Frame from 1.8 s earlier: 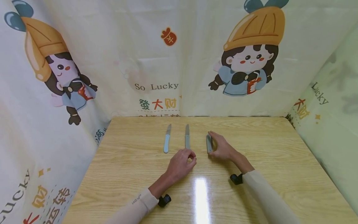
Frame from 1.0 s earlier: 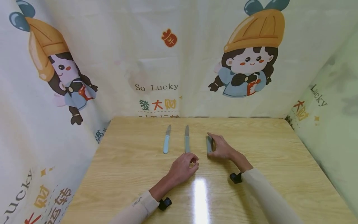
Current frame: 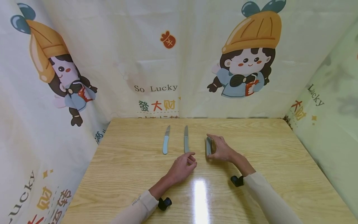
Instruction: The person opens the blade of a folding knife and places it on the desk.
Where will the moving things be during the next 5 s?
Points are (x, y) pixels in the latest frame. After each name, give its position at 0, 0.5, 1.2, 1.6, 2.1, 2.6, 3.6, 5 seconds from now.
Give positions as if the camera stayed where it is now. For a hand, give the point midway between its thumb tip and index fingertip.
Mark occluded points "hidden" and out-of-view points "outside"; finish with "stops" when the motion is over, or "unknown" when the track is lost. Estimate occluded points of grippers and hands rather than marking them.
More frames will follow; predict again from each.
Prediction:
grey-green folding knife: (209, 147) (206, 150) (201, 157) (198, 160) (197, 162) stops
right hand: (208, 147) (206, 149) (199, 157) (196, 162) (195, 162) (203, 150) (200, 159) (201, 159)

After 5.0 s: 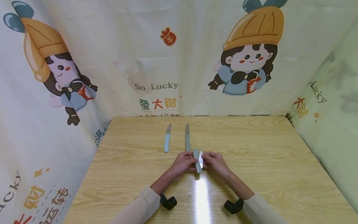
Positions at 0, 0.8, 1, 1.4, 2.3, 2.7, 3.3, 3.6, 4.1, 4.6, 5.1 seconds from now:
grey-green folding knife: (197, 162) (197, 162) (197, 162) (196, 162) (196, 162) (200, 168) (200, 170) (200, 171) (199, 172) stops
left hand: (197, 159) (196, 159) (196, 159) (194, 158) (193, 156) (198, 168) (197, 170) (196, 171) (196, 173) stops

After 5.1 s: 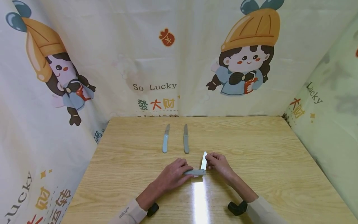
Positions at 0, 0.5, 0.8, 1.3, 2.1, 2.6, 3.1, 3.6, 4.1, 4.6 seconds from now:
grey-green folding knife: (196, 172) (194, 171) (192, 170) (191, 166) (190, 163) (196, 159) (196, 156) (200, 150) (204, 143) (205, 142)
left hand: (193, 175) (191, 175) (189, 174) (187, 172) (188, 168) (195, 165) (195, 162) (188, 165) stops
right hand: (206, 159) (206, 159) (207, 160) (208, 160) (202, 162) (197, 158) (197, 155) (201, 149) (205, 141) (205, 141)

